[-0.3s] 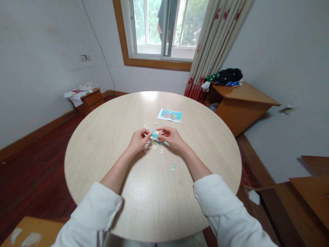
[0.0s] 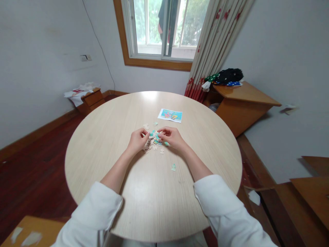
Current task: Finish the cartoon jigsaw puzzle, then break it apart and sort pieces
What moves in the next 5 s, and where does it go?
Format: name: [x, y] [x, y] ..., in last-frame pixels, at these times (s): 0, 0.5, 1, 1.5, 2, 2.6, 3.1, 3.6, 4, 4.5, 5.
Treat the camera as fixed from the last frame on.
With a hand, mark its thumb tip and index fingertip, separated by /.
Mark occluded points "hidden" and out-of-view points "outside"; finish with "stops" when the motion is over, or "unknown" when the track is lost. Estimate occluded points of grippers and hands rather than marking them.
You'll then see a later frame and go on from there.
left hand: [149, 134]/[148, 137] [146, 134]/[143, 139] [153, 138]/[152, 139] [148, 134]/[146, 139] [149, 147]/[148, 131] [148, 136]/[151, 134] [144, 132]/[147, 132] [150, 150]/[150, 136] [150, 141]/[154, 137] [148, 130]/[148, 131] [148, 128]/[147, 129]
right hand: [158, 135]/[156, 134] [153, 144]/[151, 142] [155, 137]/[154, 140] [155, 136]/[152, 138] [153, 148]/[151, 134] [157, 136]/[153, 135] [164, 135]/[161, 134] [161, 149]/[158, 142] [157, 140]/[153, 140] [157, 132]/[161, 137] [162, 126]/[171, 135]

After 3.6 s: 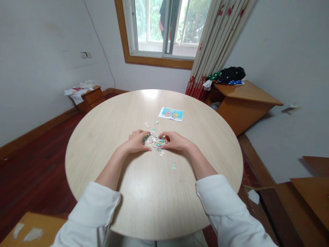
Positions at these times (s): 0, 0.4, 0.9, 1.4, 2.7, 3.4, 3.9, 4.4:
left hand: [150, 149]/[150, 134] [151, 139]/[155, 136] [149, 129]/[149, 130] [148, 126]/[147, 127] [141, 121]/[145, 126] [179, 162]/[182, 168] [154, 131]/[155, 131] [149, 130]/[150, 126]
right hand: [161, 147]/[159, 140] [157, 138]/[154, 138] [158, 130]/[162, 135] [163, 124]/[172, 133] [167, 123]/[172, 133] [166, 124]/[172, 133] [166, 127]/[167, 133] [151, 135]/[148, 128]

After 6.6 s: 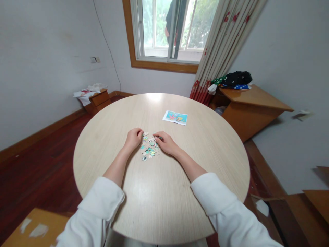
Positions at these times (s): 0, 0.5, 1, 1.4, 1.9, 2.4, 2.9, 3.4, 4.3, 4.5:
pile of jigsaw puzzle pieces: [150, 147] [150, 147] [150, 147] [150, 147] [154, 145] [154, 145] [153, 144] [155, 141] [158, 145] [158, 144]
left hand: [143, 132]/[145, 135] [144, 131]/[145, 134] [145, 134]/[145, 134] [145, 130]/[145, 135] [156, 134]/[153, 140] [154, 133]/[151, 140] [149, 148]/[150, 134] [152, 142]/[156, 139] [153, 160]/[152, 134] [158, 154]/[157, 134]
right hand: [155, 138]/[152, 136] [156, 138]/[152, 136] [155, 137]/[152, 136] [156, 137]/[152, 136] [156, 135]/[157, 140] [158, 135]/[158, 138] [157, 145]/[155, 131] [157, 144]/[153, 137] [161, 161]/[161, 134] [157, 156]/[159, 133]

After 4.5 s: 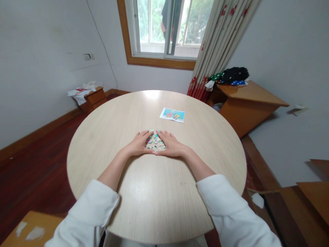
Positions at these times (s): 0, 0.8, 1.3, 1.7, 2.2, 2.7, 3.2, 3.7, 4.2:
pile of jigsaw puzzle pieces: [155, 142] [158, 137] [157, 140] [155, 137] [156, 132] [157, 132] stops
left hand: [155, 153]/[154, 132] [155, 130]/[157, 129] [146, 152]/[144, 130] [154, 146]/[146, 129] [153, 136]/[157, 129] [149, 133]/[155, 126] [145, 133]/[152, 126] [143, 128]/[145, 128] [138, 128]/[142, 127]
right hand: [154, 155]/[156, 131] [160, 132]/[156, 129] [169, 154]/[171, 129] [157, 145]/[164, 130] [158, 135]/[155, 130] [163, 131]/[158, 129] [169, 130]/[163, 127] [171, 128]/[167, 125] [172, 127]/[171, 124]

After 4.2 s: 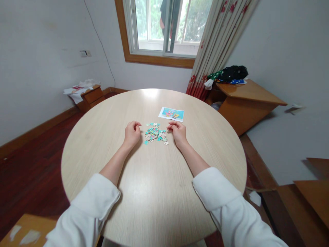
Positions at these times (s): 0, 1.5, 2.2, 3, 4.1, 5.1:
left hand: [136, 127]/[140, 127] [145, 133]/[148, 132] [154, 140]/[153, 126] [153, 133]/[152, 125] [156, 140]/[154, 130] [148, 138]/[147, 125]
right hand: [171, 127]/[170, 124] [159, 134]/[151, 131] [158, 130]/[154, 126] [156, 127]/[152, 123] [156, 139]/[157, 129] [160, 143]/[162, 125]

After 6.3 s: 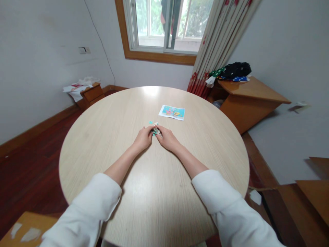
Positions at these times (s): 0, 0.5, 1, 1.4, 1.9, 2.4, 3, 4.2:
left hand: [152, 133]/[157, 128] [151, 129]/[157, 123] [148, 147]/[142, 125] [152, 141]/[143, 126] [154, 138]/[153, 129] [150, 134]/[154, 130] [140, 130]/[145, 125] [142, 139]/[143, 138]
right hand: [157, 135]/[153, 125] [161, 128]/[155, 123] [159, 149]/[164, 123] [154, 143]/[161, 128] [156, 136]/[157, 129] [160, 133]/[158, 134] [175, 126]/[175, 132] [160, 137]/[160, 135]

